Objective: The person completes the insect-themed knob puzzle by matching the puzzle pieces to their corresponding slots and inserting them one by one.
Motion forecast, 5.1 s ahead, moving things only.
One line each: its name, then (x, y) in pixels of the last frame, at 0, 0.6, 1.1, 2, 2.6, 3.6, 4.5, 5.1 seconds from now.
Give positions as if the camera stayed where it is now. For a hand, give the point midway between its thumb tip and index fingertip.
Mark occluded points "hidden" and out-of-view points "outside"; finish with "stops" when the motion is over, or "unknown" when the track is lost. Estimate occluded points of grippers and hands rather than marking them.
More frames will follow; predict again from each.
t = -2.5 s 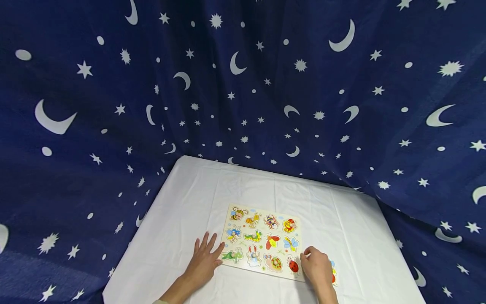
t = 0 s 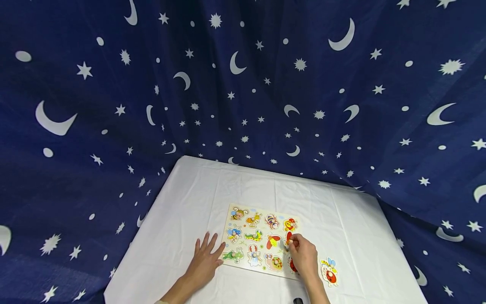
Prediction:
red-winged insect puzzle piece: (289, 241) (279, 243) (271, 242) stops
right hand: (297, 244) (286, 241) (279, 242) (277, 243) (279, 243) (312, 254) (331, 268) (338, 279)

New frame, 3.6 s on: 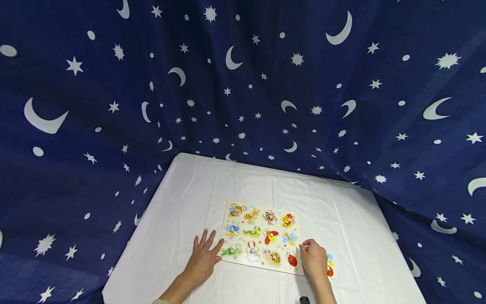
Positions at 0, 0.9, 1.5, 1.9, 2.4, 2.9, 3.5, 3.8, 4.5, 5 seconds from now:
red ladybug puzzle piece: (330, 271) hidden hidden hidden (329, 269) (330, 268) (322, 255) (305, 248) (293, 241) (289, 240)
right hand: (309, 249) (329, 263) (335, 273) (338, 275) (342, 273) (341, 275) (333, 259) (314, 252) (300, 245) (296, 243)

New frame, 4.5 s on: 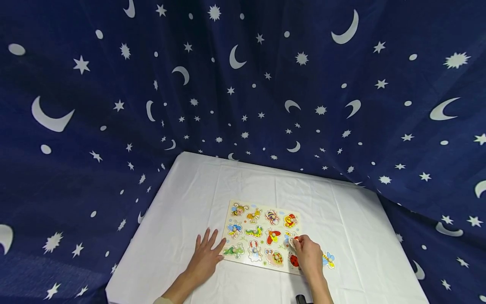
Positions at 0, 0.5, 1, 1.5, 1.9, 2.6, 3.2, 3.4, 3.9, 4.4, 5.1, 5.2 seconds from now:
red ladybug puzzle piece: (295, 241) (292, 240) (291, 240) (294, 253) (295, 257) (292, 256) (293, 257) stops
right hand: (302, 245) (299, 243) (298, 243) (305, 256) (305, 263) (302, 261) (302, 258) (302, 259) (300, 259) (304, 256) (333, 262) (332, 262)

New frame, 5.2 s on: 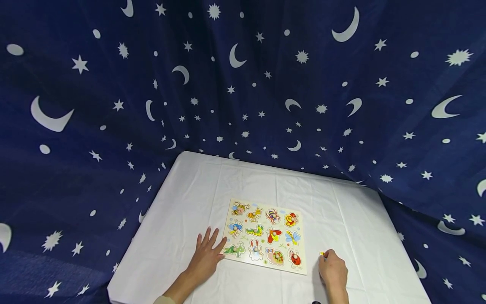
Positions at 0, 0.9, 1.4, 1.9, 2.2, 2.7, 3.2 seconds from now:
blue dragonfly puzzle piece: (323, 254) (321, 252) (325, 255) (316, 249) (310, 240) (301, 237) hidden
right hand: (333, 261) (329, 257) (338, 263) (329, 251) (321, 242) (313, 239) unknown

